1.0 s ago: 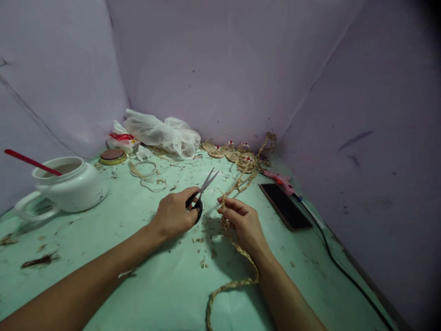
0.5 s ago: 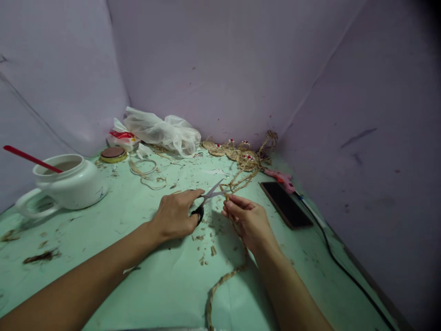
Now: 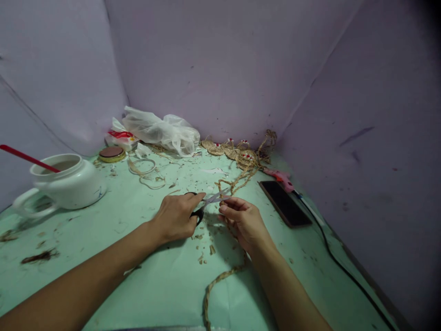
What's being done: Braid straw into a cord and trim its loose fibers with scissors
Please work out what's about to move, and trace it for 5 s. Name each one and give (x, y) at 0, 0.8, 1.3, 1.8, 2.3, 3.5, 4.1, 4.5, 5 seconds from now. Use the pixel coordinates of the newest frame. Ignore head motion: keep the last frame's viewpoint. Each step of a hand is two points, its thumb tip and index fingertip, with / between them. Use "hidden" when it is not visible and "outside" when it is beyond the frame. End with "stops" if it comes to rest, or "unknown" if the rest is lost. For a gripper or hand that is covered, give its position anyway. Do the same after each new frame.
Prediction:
black-handled scissors: (206, 202) (201, 195) (200, 190) (207, 201) (205, 199) (205, 198) (201, 196) (199, 189) (204, 198)
braided straw cord: (230, 222) (228, 217) (228, 218) (231, 218) (229, 218) (226, 215) (226, 213) (226, 212) (223, 215)
left hand: (193, 215)/(206, 195) (190, 206)/(202, 195) (193, 205)/(199, 191) (195, 216)/(206, 195) (191, 211)/(204, 193) (192, 211)/(204, 190) (186, 206)/(200, 188) (188, 203)/(199, 188) (189, 210)/(203, 190)
right hand: (219, 207)/(223, 199) (224, 202)/(228, 195) (224, 202)/(226, 193) (225, 202)/(228, 192) (224, 204)/(225, 191) (222, 205)/(223, 190) (222, 204)/(224, 189) (222, 205)/(223, 189) (219, 207)/(220, 193)

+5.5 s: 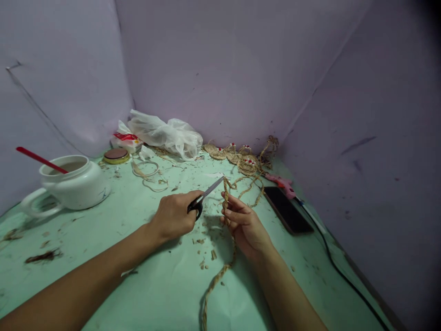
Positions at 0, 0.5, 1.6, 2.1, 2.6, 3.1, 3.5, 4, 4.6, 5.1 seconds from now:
black-handled scissors: (203, 197) (206, 201) (214, 207) (211, 208) (209, 210) (205, 207) (205, 205) (204, 203) (200, 197) (197, 195)
braided straw cord: (227, 220) (224, 219) (218, 225) (224, 220) (222, 223) (224, 225) (228, 223) (228, 221) (228, 218) (210, 230)
left hand: (193, 209)/(205, 196) (190, 212)/(206, 196) (219, 225)/(216, 211) (199, 226)/(209, 208) (197, 222)/(206, 204) (193, 218)/(205, 200) (190, 216)/(204, 200) (188, 217)/(203, 201) (193, 210)/(203, 201) (206, 208)/(202, 199)
right hand: (223, 211)/(224, 194) (222, 211)/(225, 194) (220, 209)/(223, 200) (226, 205)/(229, 197) (226, 204)/(228, 197) (226, 206)/(229, 198) (228, 206)/(232, 197) (228, 205)/(231, 197) (228, 204)/(230, 197) (207, 225)/(211, 217)

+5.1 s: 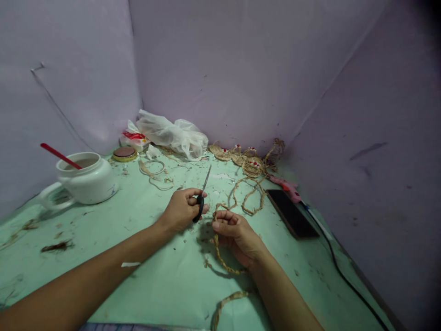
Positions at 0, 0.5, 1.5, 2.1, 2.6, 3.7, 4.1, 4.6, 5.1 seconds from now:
black-handled scissors: (202, 195) (211, 204) (220, 209) (208, 200) (211, 201) (213, 209) (212, 210) (203, 196) (208, 198)
braided straw cord: (215, 230) (210, 235) (223, 224) (214, 226) (229, 224) (229, 215) (228, 214) (227, 215) (228, 220)
left hand: (211, 208)/(207, 199) (211, 222)/(213, 209) (227, 231)/(223, 208) (221, 214)/(213, 197) (201, 215)/(212, 199) (197, 222)/(213, 203) (195, 220)/(210, 215) (211, 209)/(208, 197) (205, 214)/(210, 202)
right hand: (212, 225)/(216, 217) (201, 230)/(212, 224) (231, 203)/(229, 205) (216, 212)/(215, 208) (223, 209)/(225, 209) (225, 214)/(221, 214) (225, 213)/(222, 215) (224, 209)/(222, 208) (226, 213)/(226, 198)

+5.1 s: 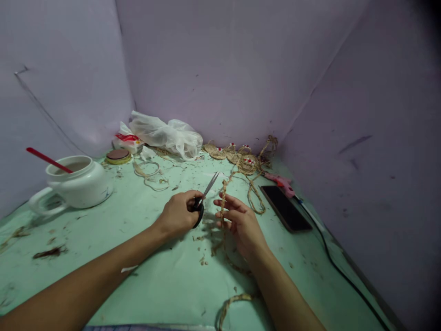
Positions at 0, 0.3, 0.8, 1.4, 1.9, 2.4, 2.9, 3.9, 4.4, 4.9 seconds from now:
black-handled scissors: (203, 197) (203, 198) (205, 201) (207, 203) (205, 205) (194, 185) (196, 192) (213, 209) (206, 204) (205, 206)
braided straw cord: (223, 217) (226, 215) (226, 208) (223, 208) (221, 210) (226, 210) (226, 217) (214, 223) (218, 220) (218, 220)
left hand: (200, 213)/(205, 201) (199, 211)/(204, 199) (193, 213)/(204, 193) (193, 216)/(207, 195) (188, 216)/(205, 197) (194, 200)/(198, 190) (201, 206)/(200, 195) (216, 228)/(213, 213) (193, 215)/(207, 194) (188, 215)/(207, 200)
right hand: (220, 210)/(220, 196) (224, 201)/(222, 199) (223, 204)/(221, 197) (221, 212)/(216, 204) (219, 214)/(215, 210) (221, 208)/(220, 198) (221, 204)/(221, 201) (218, 206)/(219, 198) (217, 209)/(218, 199) (216, 211)/(215, 202)

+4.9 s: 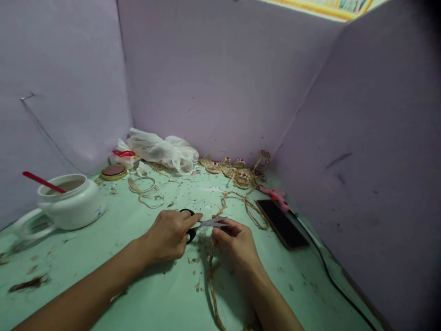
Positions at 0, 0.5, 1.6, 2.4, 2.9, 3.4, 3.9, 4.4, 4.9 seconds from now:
black-handled scissors: (201, 223) (199, 214) (201, 224) (194, 208) (189, 211) (187, 201) (185, 195) (176, 188) (185, 186)
braided straw cord: (214, 239) (212, 240) (222, 244) (223, 242) (208, 234) (200, 237) (203, 230) (204, 232) (202, 235)
left hand: (183, 234)/(202, 217) (206, 234)/(205, 219) (185, 236)/(201, 218) (189, 223)/(198, 214) (197, 222)/(197, 211) (195, 210)/(194, 200) (193, 202)/(189, 194) (189, 198)/(180, 184) (193, 198)/(186, 186)
right hand: (211, 229)/(211, 220) (209, 231)/(212, 218) (211, 232)/(213, 222) (214, 228)/(214, 219) (206, 241)/(204, 217) (202, 240)/(198, 223) (202, 239)/(200, 234) (204, 233)/(201, 227) (202, 236)/(199, 232)

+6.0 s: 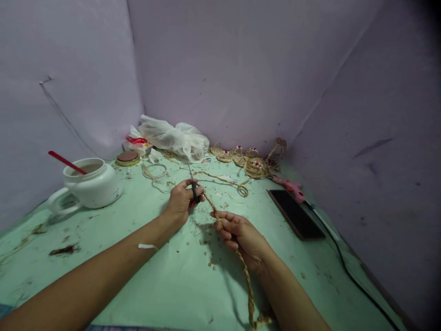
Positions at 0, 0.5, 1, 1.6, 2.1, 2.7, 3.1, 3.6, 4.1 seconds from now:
black-handled scissors: (194, 186) (203, 189) (219, 202) (203, 192) (201, 185) (212, 207) (211, 208) (208, 208) (204, 191)
braided straw cord: (218, 219) (207, 223) (219, 225) (219, 218) (216, 214) (231, 211) (229, 213) (230, 215) (226, 211)
left hand: (205, 189)/(197, 182) (212, 201)/(205, 190) (226, 219)/(221, 189) (216, 202)/(209, 192) (212, 189)/(206, 185) (199, 220)/(211, 203) (197, 221)/(212, 205) (191, 215)/(210, 204) (202, 207)/(207, 199)
right hand: (217, 220)/(215, 215) (206, 228)/(201, 233) (222, 211)/(218, 211) (216, 224)/(218, 219) (214, 219)/(211, 218) (231, 212)/(228, 208) (230, 214)/(224, 206) (229, 217)/(225, 212) (228, 216)/(226, 213)

